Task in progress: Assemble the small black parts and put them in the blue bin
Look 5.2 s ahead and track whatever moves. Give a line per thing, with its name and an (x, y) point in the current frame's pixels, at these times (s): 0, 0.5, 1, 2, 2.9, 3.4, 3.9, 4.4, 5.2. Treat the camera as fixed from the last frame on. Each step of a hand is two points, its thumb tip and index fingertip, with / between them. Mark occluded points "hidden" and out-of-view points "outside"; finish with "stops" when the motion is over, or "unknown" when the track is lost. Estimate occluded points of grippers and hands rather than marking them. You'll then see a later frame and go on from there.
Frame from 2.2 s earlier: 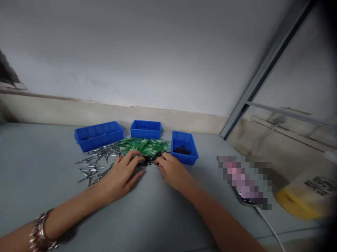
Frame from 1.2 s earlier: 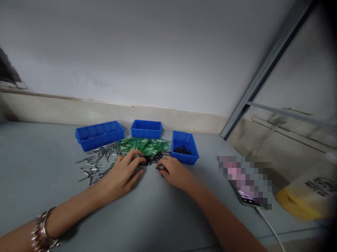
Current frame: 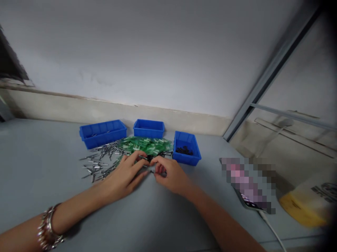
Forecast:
first bunch of small black parts: (158, 173) (153, 173) (152, 168) stops
left hand: (146, 172)/(150, 167) (146, 174)/(149, 175) (144, 170)/(148, 169) (145, 171)/(149, 167) (144, 171)/(147, 170) stops
right hand: (157, 174)/(150, 167) (153, 176)/(149, 170) (151, 172)/(149, 167) (152, 170)/(150, 173) (153, 166)/(155, 174) (152, 170)/(152, 172) (152, 167)/(151, 173) (152, 170)/(149, 170) (152, 168)/(153, 174)

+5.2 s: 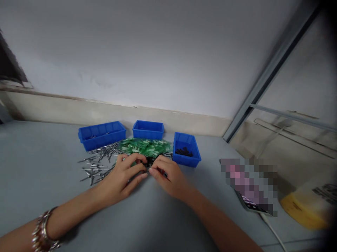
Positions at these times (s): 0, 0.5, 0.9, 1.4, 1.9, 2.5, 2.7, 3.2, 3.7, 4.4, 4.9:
first bunch of small black parts: (151, 167) (151, 169) (152, 167) (154, 168) (163, 163) hidden hidden hidden hidden hidden hidden
second bunch of small black parts: hidden hidden hidden hidden hidden hidden hidden (160, 167) (160, 166) (157, 169) (155, 173)
right hand: (151, 170)/(153, 176) (152, 172)/(150, 173) (151, 173)/(149, 167) (151, 172)/(150, 172) (160, 163)/(156, 164) (183, 146)/(183, 141) (171, 153)/(167, 150) (164, 168)/(159, 165) (165, 169)/(155, 166) (157, 172)/(150, 161) (150, 178)/(146, 162)

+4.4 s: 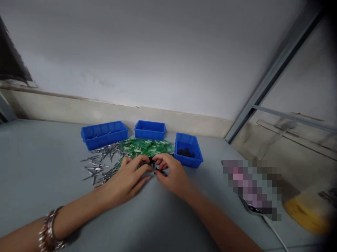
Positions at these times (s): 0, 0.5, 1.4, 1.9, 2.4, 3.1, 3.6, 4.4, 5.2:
left hand: (147, 176)/(152, 172) (146, 172)/(151, 174) (146, 173)/(151, 173) (144, 169)/(148, 167) (144, 169)/(148, 169) (143, 168)/(149, 167) (143, 168)/(148, 167) (143, 169)/(149, 168) (146, 173)/(151, 172)
right hand: (159, 172)/(152, 161) (153, 178)/(149, 163) (157, 175)/(148, 164) (154, 167)/(150, 166) (158, 163)/(160, 174) (156, 165)/(160, 177) (157, 164)/(159, 176) (154, 168)/(155, 179) (152, 174)/(154, 173)

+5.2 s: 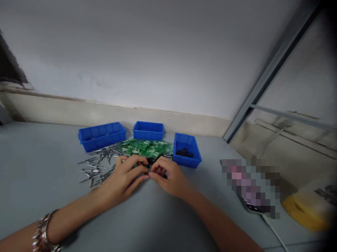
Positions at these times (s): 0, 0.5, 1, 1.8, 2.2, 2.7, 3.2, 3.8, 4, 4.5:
second bunch of small black parts: (152, 171) (152, 169) (152, 170) (152, 169) (152, 168) (152, 170) (162, 164) (197, 147) (197, 147) hidden
left hand: (144, 174)/(149, 173) (145, 175)/(147, 171) (143, 174)/(148, 172) (143, 174)/(148, 173) (144, 174)/(148, 172) (144, 174)/(148, 172) (146, 174)/(149, 164) (143, 175)/(148, 171) (142, 173)/(147, 172) (141, 171)/(145, 171)
right hand: (150, 175)/(151, 174) (152, 172)/(154, 179) (150, 173)/(150, 175) (150, 173)/(152, 177) (151, 169)/(153, 178) (152, 173)/(152, 178) (161, 164)/(159, 165) (193, 146)/(192, 145) (195, 146)/(193, 145) (187, 147)/(185, 144)

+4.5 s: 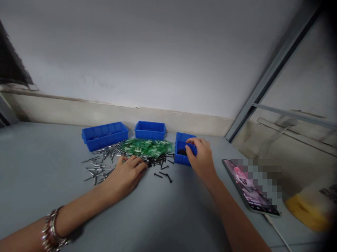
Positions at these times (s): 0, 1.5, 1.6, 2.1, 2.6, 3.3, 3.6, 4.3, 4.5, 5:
right hand: (189, 146)/(186, 143) (152, 171)/(152, 177) (152, 172)/(153, 178) (156, 168)/(157, 171) (157, 165)/(158, 169) (159, 166)/(161, 171) (157, 165)/(158, 168) (158, 165)/(158, 171) (157, 166)/(156, 170) (158, 164)/(160, 172)

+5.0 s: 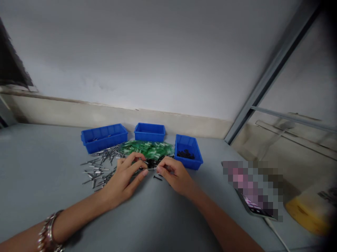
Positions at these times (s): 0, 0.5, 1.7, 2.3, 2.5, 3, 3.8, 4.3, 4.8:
right hand: (158, 167)/(160, 175) (157, 168)/(157, 174) (160, 165)/(162, 172) (161, 166)/(161, 171) (159, 174)/(158, 176) (160, 171)/(159, 175) (158, 176)/(157, 180) (159, 175)/(157, 179) (160, 172)/(158, 176)

